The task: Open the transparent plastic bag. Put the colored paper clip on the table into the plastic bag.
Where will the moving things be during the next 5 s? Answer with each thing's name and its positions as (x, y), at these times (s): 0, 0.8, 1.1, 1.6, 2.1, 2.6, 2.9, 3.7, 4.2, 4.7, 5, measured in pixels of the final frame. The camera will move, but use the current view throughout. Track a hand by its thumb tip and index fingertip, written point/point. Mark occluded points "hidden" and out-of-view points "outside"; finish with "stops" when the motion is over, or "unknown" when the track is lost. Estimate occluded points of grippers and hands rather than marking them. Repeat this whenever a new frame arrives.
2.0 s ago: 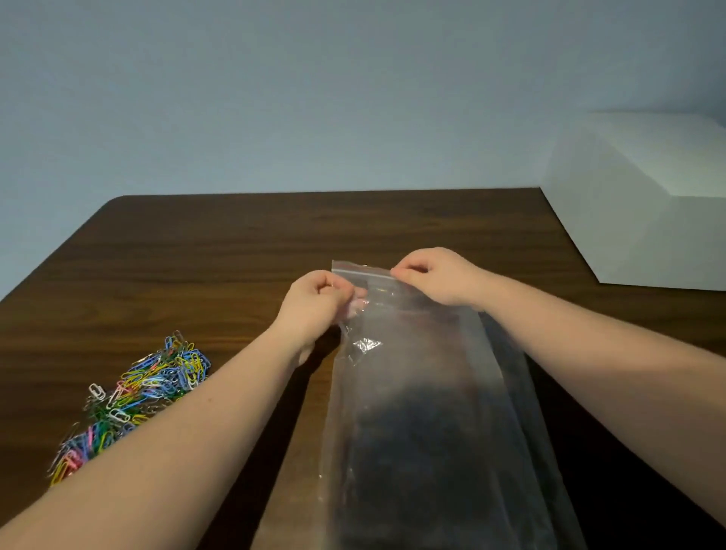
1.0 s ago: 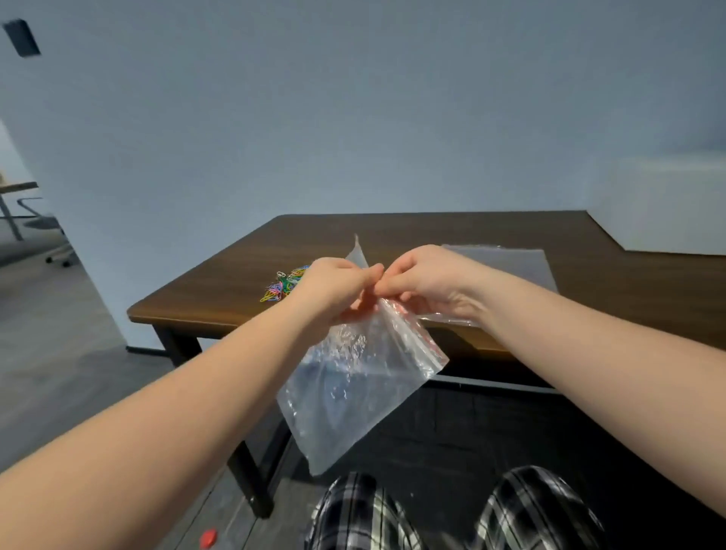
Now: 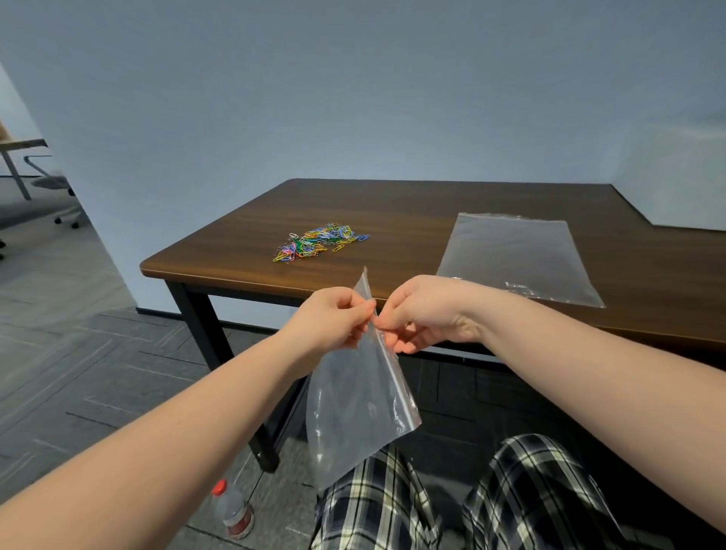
transparent zip plastic bag: (357, 386) (343, 388) (347, 376) (334, 400) (316, 391) (310, 385) (298, 382) (299, 363) (295, 361) (291, 362) (289, 360)
pile of colored paper clips: (318, 242) (318, 242) (318, 242) (318, 242) (318, 242) (318, 242) (318, 242) (324, 241) (312, 248) (303, 251) (302, 250)
left hand: (377, 301)/(372, 319) (347, 324)/(349, 331) (325, 325)/(319, 319) (299, 331)/(313, 331) (294, 325)/(245, 339) (271, 362)/(289, 328) (263, 357)/(272, 324) (273, 346)/(265, 320) (276, 334)/(268, 315) (272, 326)/(263, 308) (267, 323)/(263, 304)
right hand: (378, 327)/(382, 334) (392, 317)/(398, 327) (409, 319)/(414, 314) (382, 330)/(400, 352) (393, 341)/(370, 319) (362, 320)/(354, 324) (331, 328)/(343, 328) (275, 212)/(279, 235) (274, 216)/(272, 243) (266, 223)/(267, 254) (261, 221)/(259, 255)

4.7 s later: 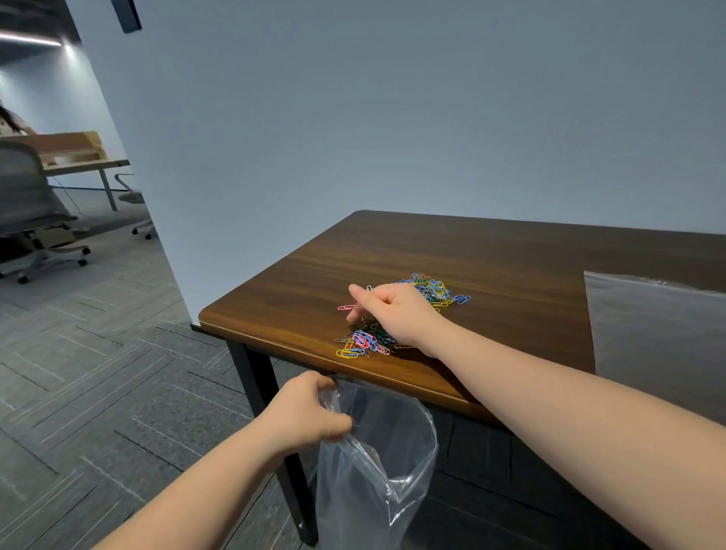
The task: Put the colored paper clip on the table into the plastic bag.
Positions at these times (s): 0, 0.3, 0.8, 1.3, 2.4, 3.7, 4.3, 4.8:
transparent zip plastic bag: (372, 474) (370, 472) (354, 475) (344, 488) (341, 481) (346, 478) (364, 477) (361, 477)
pile of colored paper clips: (392, 319) (393, 318) (391, 322) (411, 301) (392, 319) (399, 312) (396, 320) (400, 314)
left hand: (351, 423)/(336, 384) (345, 418)/(335, 379) (338, 417)/(337, 373) (340, 428)/(345, 378) (339, 438)/(330, 385) (349, 443)/(331, 380) (353, 440)/(337, 381) (345, 438)/(342, 390)
right hand: (352, 283)/(348, 319) (346, 279)/(337, 319) (340, 286)/(336, 332) (339, 401)/(335, 373) (347, 275)/(334, 316) (341, 289)/(332, 348) (355, 281)/(333, 340) (347, 295)/(331, 359)

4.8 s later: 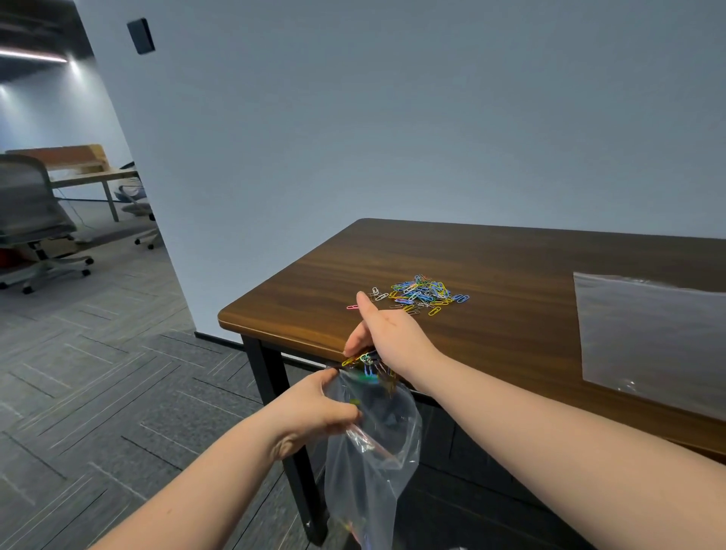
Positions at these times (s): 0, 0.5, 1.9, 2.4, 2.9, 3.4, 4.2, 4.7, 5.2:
transparent zip plastic bag: (372, 459) (370, 460) (398, 454) (397, 460) (403, 464) (400, 466) stops
pile of colored paper clips: (406, 308) (425, 291) (399, 322) (399, 327) (398, 332) (392, 334) (390, 337) (387, 335) (384, 328)
left hand: (357, 423)/(353, 382) (362, 426)/(346, 375) (380, 429)/(370, 382) (384, 429)/(374, 379) (391, 425)/(393, 391) (378, 439)/(389, 382) (381, 434)/(393, 391) (382, 435)/(396, 399) (379, 435)/(394, 402)
right hand: (358, 292)/(344, 351) (387, 278)/(362, 326) (411, 272)/(393, 307) (422, 277)/(402, 312) (417, 277)/(399, 315) (408, 286)/(392, 331) (405, 289)/(385, 335) (402, 297)/(382, 347) (399, 303)/(376, 351)

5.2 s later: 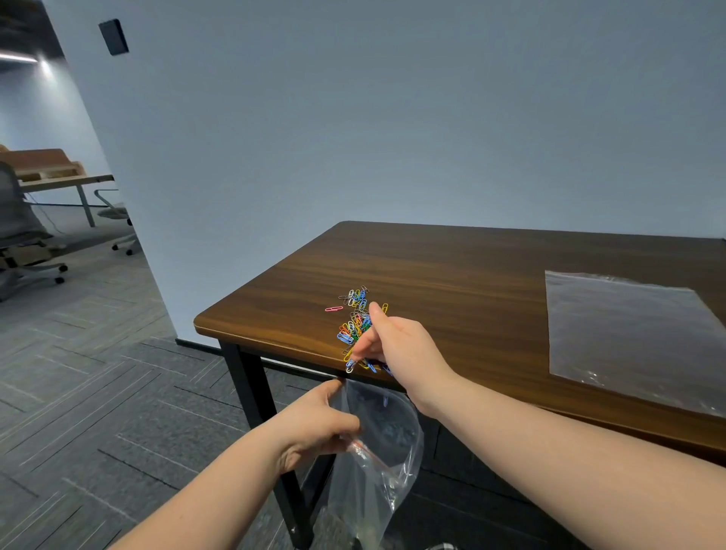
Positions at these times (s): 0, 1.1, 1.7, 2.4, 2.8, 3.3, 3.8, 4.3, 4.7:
transparent zip plastic bag: (374, 465) (374, 446) (373, 447) (373, 456) (374, 458) (371, 458) (365, 460) (366, 463) (362, 465)
pile of colored paper clips: (357, 329) (359, 333) (358, 335) (368, 347) (368, 346) (365, 350) (359, 356) (353, 359) (360, 360)
left hand: (356, 435)/(372, 402) (354, 431)/(371, 390) (354, 430)/(372, 393) (355, 430)/(370, 397) (356, 429)/(369, 397) (352, 425)/(365, 389) stops
right hand: (373, 304)/(352, 352) (344, 251)/(337, 284) (328, 279)/(323, 322) (355, 283)/(343, 330) (380, 276)/(357, 320) (358, 278)/(344, 330) (352, 285)/(340, 339) (349, 291)/(338, 348) (359, 289)/(339, 345)

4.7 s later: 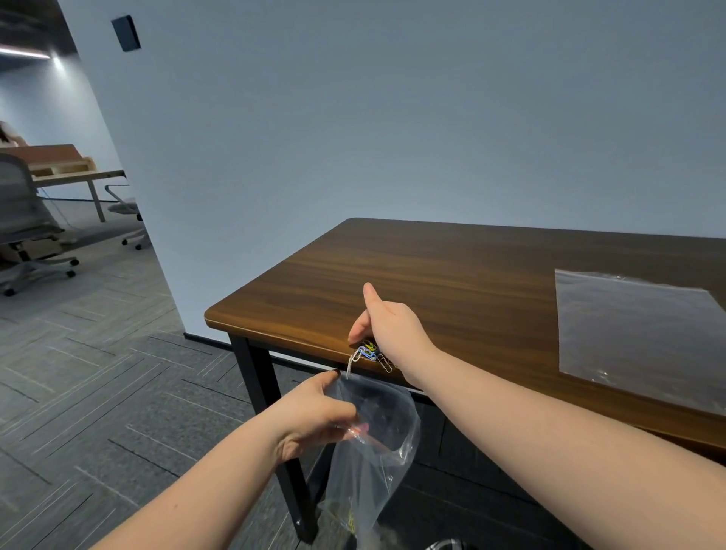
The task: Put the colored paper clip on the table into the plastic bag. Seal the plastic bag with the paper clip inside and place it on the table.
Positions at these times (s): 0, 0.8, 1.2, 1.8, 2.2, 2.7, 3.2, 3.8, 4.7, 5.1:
transparent zip plastic bag: (370, 458) (367, 463) (370, 465) (363, 464) (362, 465) (334, 473) (370, 302) (465, 229) (467, 231) (472, 235)
pile of colored paper clips: (369, 355) (370, 361) (358, 521) (353, 519) (348, 515) (329, 539) (360, 393) (484, 311) (459, 315) (459, 314)
left hand: (359, 422)/(368, 385) (358, 423)/(350, 372) (361, 427)/(353, 373) (353, 426)/(344, 371) (353, 420)/(339, 363) (318, 378)/(318, 355) (331, 167)/(306, 179) (421, 140)/(364, 135) (401, 116)/(401, 116) (420, 141)/(420, 136)
right hand: (369, 285)/(349, 340) (367, 293)/(342, 349) (375, 290)/(351, 335) (342, 296)/(330, 348) (374, 292)/(355, 336) (350, 443)/(358, 434) (437, 179)/(441, 200) (506, 109)/(510, 115) (547, 113)/(534, 106) (465, 103)/(465, 113)

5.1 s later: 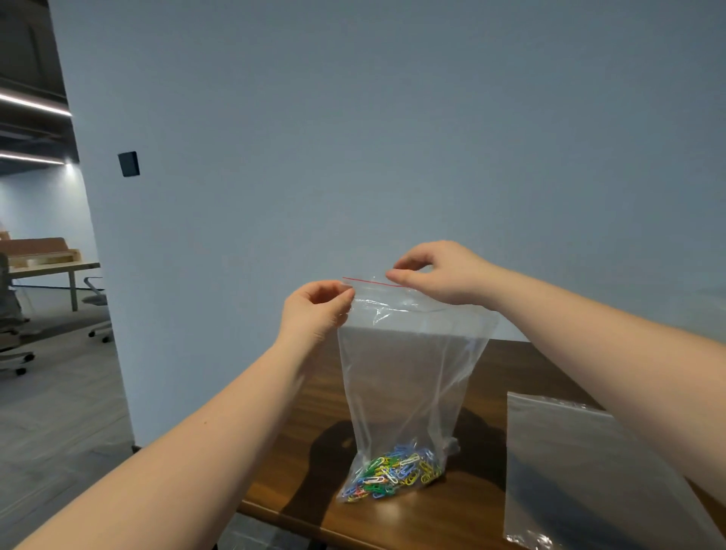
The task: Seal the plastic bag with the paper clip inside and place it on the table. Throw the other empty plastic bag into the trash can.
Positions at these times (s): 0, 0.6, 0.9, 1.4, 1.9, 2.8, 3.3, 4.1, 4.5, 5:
transparent zip plastic bag: (403, 383) (405, 388) (404, 389) (403, 389) (405, 387) (399, 383) (393, 388) (397, 411) (374, 400) (391, 404)
pile of colored paper clips: (391, 473) (389, 473) (388, 473) (387, 473) (389, 473) (397, 474) (395, 474) (391, 472) (370, 427) (381, 425)
left hand: (354, 294)/(352, 292) (359, 284)/(362, 286) (358, 286)/(362, 288) (359, 283)/(362, 285) (358, 284)/(360, 284) (341, 278)/(341, 282) (326, 284)/(331, 296) (356, 385)/(357, 403) (348, 332)/(332, 343) (405, 359)/(398, 373)
right hand: (387, 270)/(393, 271) (359, 287)/(365, 294) (355, 290)/(362, 298) (355, 289)/(363, 294) (358, 286)/(364, 291) (467, 301)/(484, 321) (468, 314)/(461, 336) (424, 420)/(426, 421) (430, 364)/(436, 370) (522, 468)/(536, 440)

